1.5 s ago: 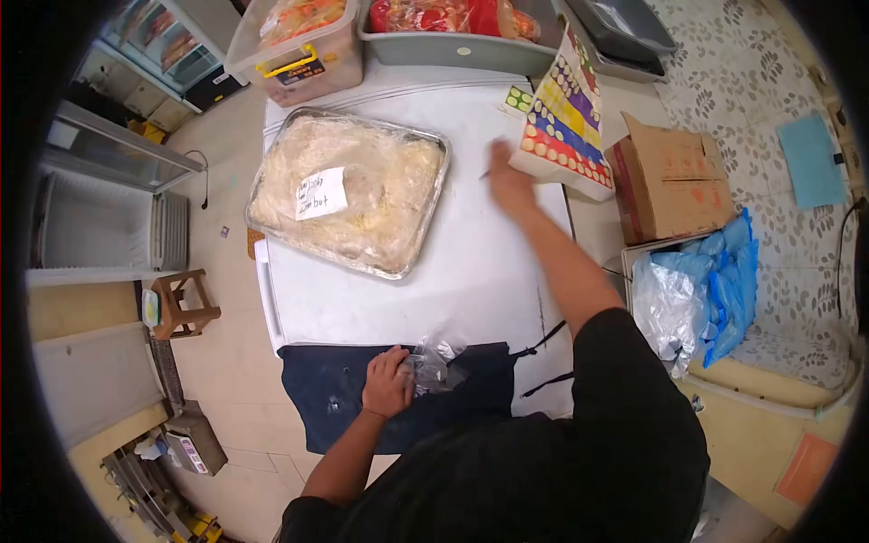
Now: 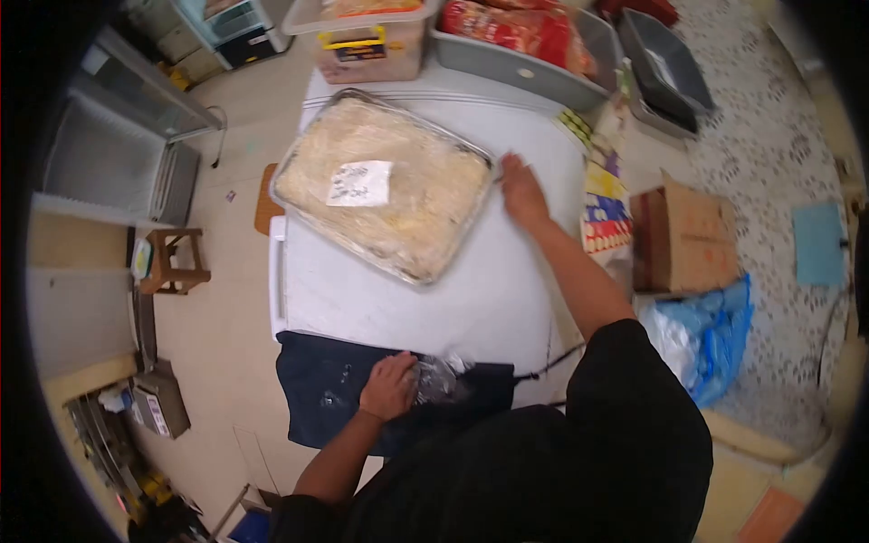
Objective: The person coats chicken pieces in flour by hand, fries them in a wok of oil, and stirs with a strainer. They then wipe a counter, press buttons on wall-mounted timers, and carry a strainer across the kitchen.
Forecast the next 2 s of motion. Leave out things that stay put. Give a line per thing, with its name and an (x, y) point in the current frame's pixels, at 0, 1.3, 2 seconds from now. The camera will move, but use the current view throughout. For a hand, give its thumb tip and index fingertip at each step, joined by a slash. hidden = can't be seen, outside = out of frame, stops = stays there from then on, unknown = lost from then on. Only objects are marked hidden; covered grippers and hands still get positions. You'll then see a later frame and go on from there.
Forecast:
clear plastic gloves: (437, 377) (449, 407) (459, 389)
left hand: (414, 386)/(414, 374) (431, 414)/(436, 396) (426, 407)/(427, 385)
right hand: (508, 179)/(508, 157) (600, 476)/(619, 473) unknown

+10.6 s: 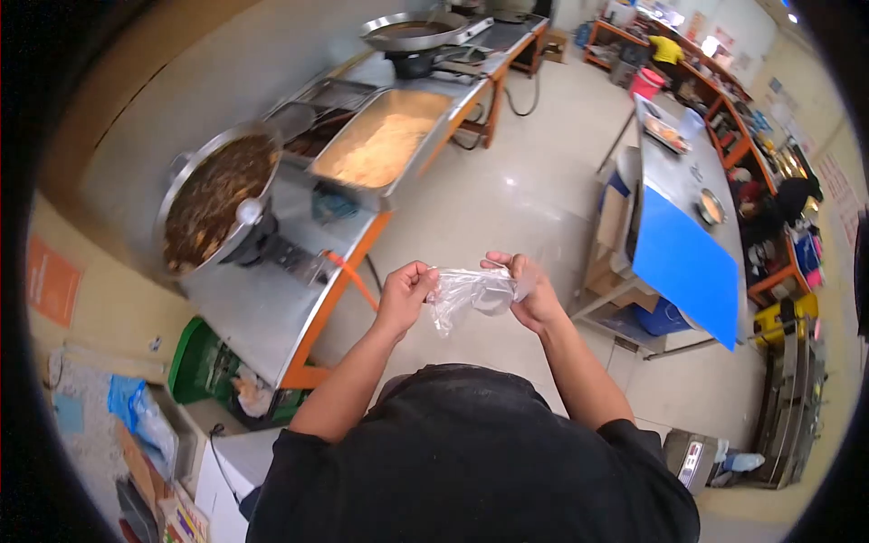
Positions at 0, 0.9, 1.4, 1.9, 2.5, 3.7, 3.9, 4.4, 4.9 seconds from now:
clear plastic gloves: (471, 292) (509, 195) (537, 160) (531, 156) (524, 123) (457, 87) (451, 93) (415, 160) (420, 205)
left hand: (436, 275)/(435, 279) (512, 203)/(502, 202) (515, 164)/(512, 164) (536, 143)/(531, 142) (550, 138)/(550, 125) (480, 100)/(473, 97) (475, 103)/(468, 103) (453, 171)/(449, 170) (467, 234)/(467, 231)
right hand: (508, 264)/(508, 270) (498, 206)/(507, 204) (555, 162)/(551, 142) (539, 175)/(533, 169) (533, 131)/(522, 135) (469, 78)/(449, 89) (463, 81)/(442, 95) (419, 143)/(397, 163) (411, 181)/(375, 203)

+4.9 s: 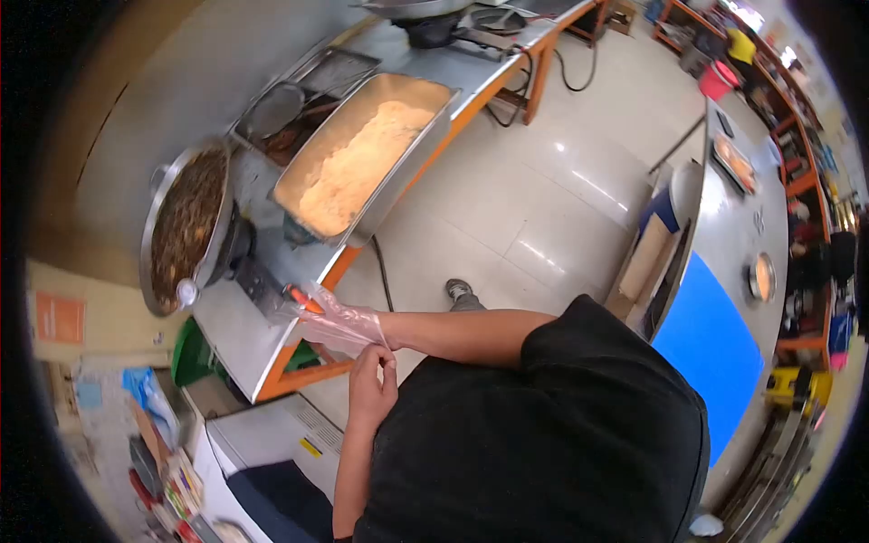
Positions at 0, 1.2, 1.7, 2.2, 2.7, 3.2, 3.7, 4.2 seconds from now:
round metal mesh strainer: hidden hidden hidden hidden (656, 289) (624, 203) (640, 203) (628, 59)
left hand: (389, 363)/(386, 362) (485, 237)/(478, 237) (542, 196)/(536, 195) (533, 191)/(527, 190) (476, 203)/(472, 202) (470, 203)/(471, 201) (475, 173)/(476, 175) (599, 31)/(605, 52)
right hand: (315, 302)/(293, 303) (659, 283)/(656, 293) (649, 296)/(646, 306) (638, 315)/(638, 324) (633, 302)/(635, 296) (628, 224)/(632, 227) (644, 198)/(643, 201) (632, 80)/(631, 77)

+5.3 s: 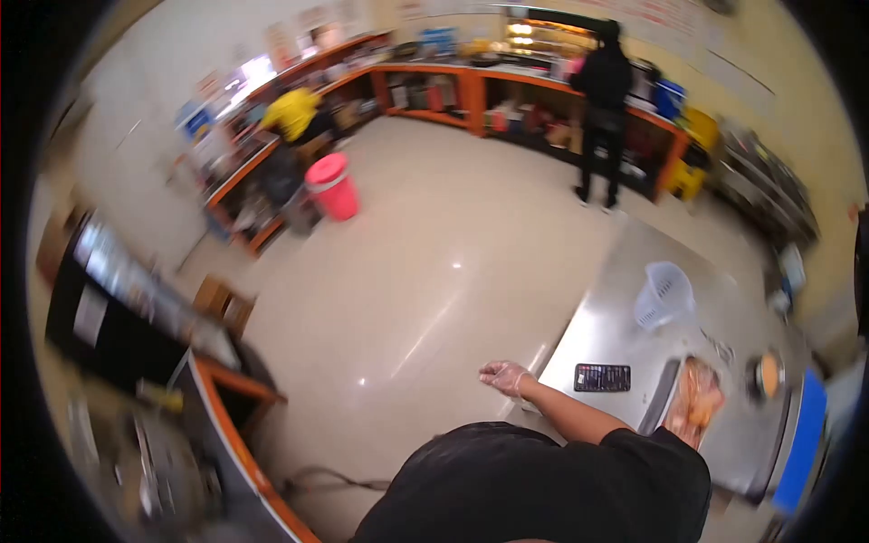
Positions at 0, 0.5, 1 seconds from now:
round metal mesh strainer: hidden (343, 317) (436, 225)
left hand: (383, 506)/(381, 513) (340, 341)/(332, 345) (424, 237)/(416, 240)
right hand: (481, 380)/(482, 373) (503, 281)/(506, 281) (529, 207)/(534, 211)

